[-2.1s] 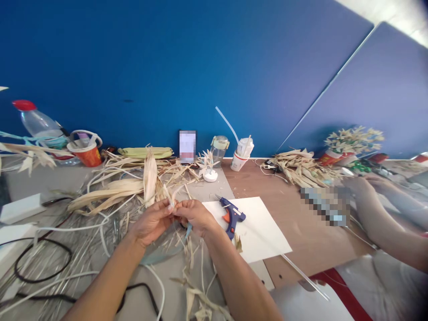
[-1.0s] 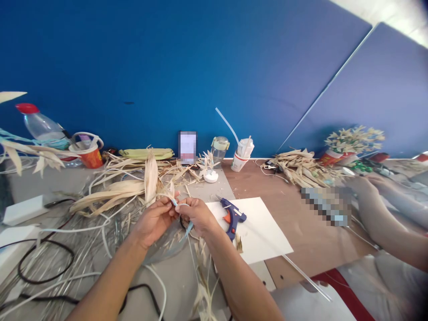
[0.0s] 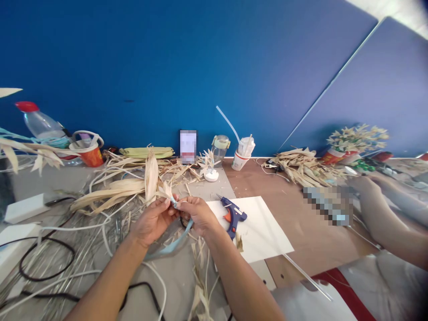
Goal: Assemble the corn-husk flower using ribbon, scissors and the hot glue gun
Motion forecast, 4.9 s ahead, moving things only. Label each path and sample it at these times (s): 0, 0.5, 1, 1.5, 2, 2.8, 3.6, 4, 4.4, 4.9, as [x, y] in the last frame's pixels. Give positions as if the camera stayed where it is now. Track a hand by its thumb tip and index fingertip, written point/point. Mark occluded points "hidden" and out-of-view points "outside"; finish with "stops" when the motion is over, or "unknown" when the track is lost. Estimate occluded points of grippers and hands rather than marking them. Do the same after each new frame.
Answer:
light blue ribbon: [185, 235] [182, 234] [184, 234] [183, 236] [182, 238] [182, 237] [170, 244] [180, 238] [180, 239] [177, 242]
right hand: [176, 204]/[180, 208] [179, 203]/[177, 205] [180, 200]/[187, 207] [179, 203]/[181, 207] [177, 205]/[176, 209] [177, 210]/[175, 211] [173, 210]/[169, 212] [174, 211]/[175, 211] stops

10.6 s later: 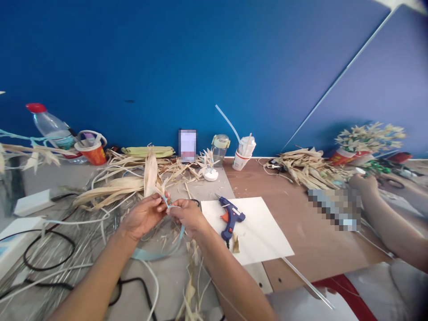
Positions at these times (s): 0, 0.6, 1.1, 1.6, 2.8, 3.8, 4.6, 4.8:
light blue ribbon: [181, 236] [179, 242] [173, 243] [181, 207] [174, 208] [183, 248] stops
left hand: [163, 199]/[167, 197] [169, 199]/[168, 200] [169, 198]/[167, 203] [167, 198]/[165, 201] [161, 198]/[162, 199] [170, 207]/[171, 211] [170, 209]/[168, 216] [170, 207]/[167, 212]
right hand: [167, 210]/[171, 210] [167, 212]/[168, 213] [171, 204]/[174, 210] [189, 204]/[187, 196] [179, 205]/[181, 209] [172, 211]/[168, 208] [172, 222]/[174, 226] [172, 221]/[172, 223]

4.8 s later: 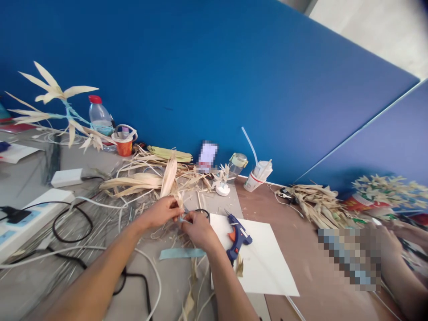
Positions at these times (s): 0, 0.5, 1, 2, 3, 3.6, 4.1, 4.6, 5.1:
corn-husk flower on a wire stem: [181, 205] [182, 206] [183, 202] [189, 198] [185, 195] [173, 187] [180, 192] [184, 194] [195, 202]
light blue ribbon: [187, 253] [186, 256] [187, 257] [191, 259] [190, 258] [197, 229] [177, 239] [196, 256] [196, 252]
left hand: [184, 211]/[180, 215] [185, 202]/[185, 206] [185, 208]/[185, 208] [187, 208]/[189, 207] [188, 203]/[184, 207] [178, 194]/[176, 196] [182, 201]/[181, 201] [187, 202]/[184, 203] [195, 213]/[189, 216]
right hand: [183, 225]/[183, 226] [181, 220]/[183, 223] [182, 220]/[185, 222] [185, 212]/[189, 216] [185, 215]/[186, 219] [189, 216]/[193, 217] [191, 204]/[186, 207] [182, 212]/[184, 212] [193, 202]/[196, 209]

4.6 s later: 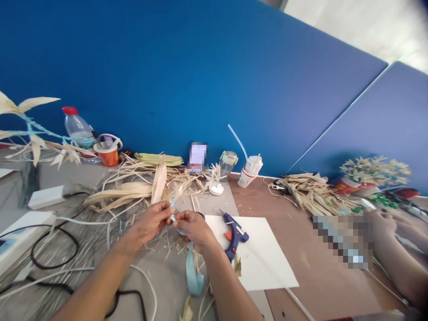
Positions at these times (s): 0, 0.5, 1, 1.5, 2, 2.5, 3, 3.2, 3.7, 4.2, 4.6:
corn-husk flower on a wire stem: [174, 200] [186, 207] [187, 207] [187, 209] [183, 203] [187, 206] [178, 201] [176, 202] [175, 204] [168, 208] [166, 209]
light blue ribbon: [191, 263] [191, 259] [199, 262] [187, 271] [175, 265] [174, 267] [179, 268] [186, 271] [190, 272] [194, 275] [198, 277]
left hand: [178, 208]/[175, 209] [186, 219]/[182, 222] [185, 219]/[183, 224] [185, 221]/[186, 227] [185, 214]/[182, 216] [187, 217]/[185, 219] [181, 209]/[179, 211] [181, 208]/[178, 211] [175, 209]/[176, 205] [168, 209]/[170, 213] [170, 208]/[168, 209]
right hand: [173, 219]/[176, 218] [183, 207]/[188, 214] [185, 211]/[186, 212] [185, 213]/[184, 216] [186, 207]/[186, 208] [185, 207]/[186, 212] [172, 216]/[176, 213] [174, 221]/[176, 215] [173, 221]/[179, 222] [168, 235]/[174, 231] [170, 227]/[173, 227]

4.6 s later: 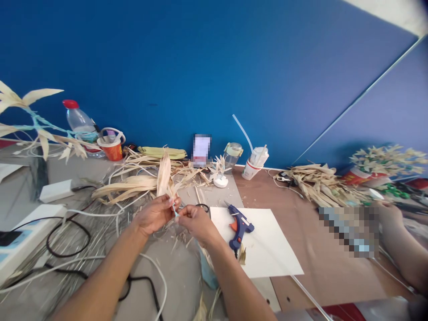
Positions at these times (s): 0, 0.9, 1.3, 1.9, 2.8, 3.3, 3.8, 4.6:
light blue ribbon: [205, 266] [206, 263] [205, 261] [205, 259] [196, 215] [198, 254] [187, 241] [187, 236]
left hand: [176, 201]/[174, 201] [177, 201]/[177, 196] [180, 202]/[178, 200] [181, 203]/[179, 200] [174, 195]/[174, 192] [176, 197]/[174, 195] [180, 200]/[179, 200] [179, 198]/[178, 201]
right hand: [177, 219]/[179, 219] [182, 216]/[186, 216] [185, 217]/[186, 217] [186, 218]/[188, 217] [197, 211]/[197, 205] [252, 312]/[229, 279] [201, 167]/[201, 168] [205, 159]/[203, 158]

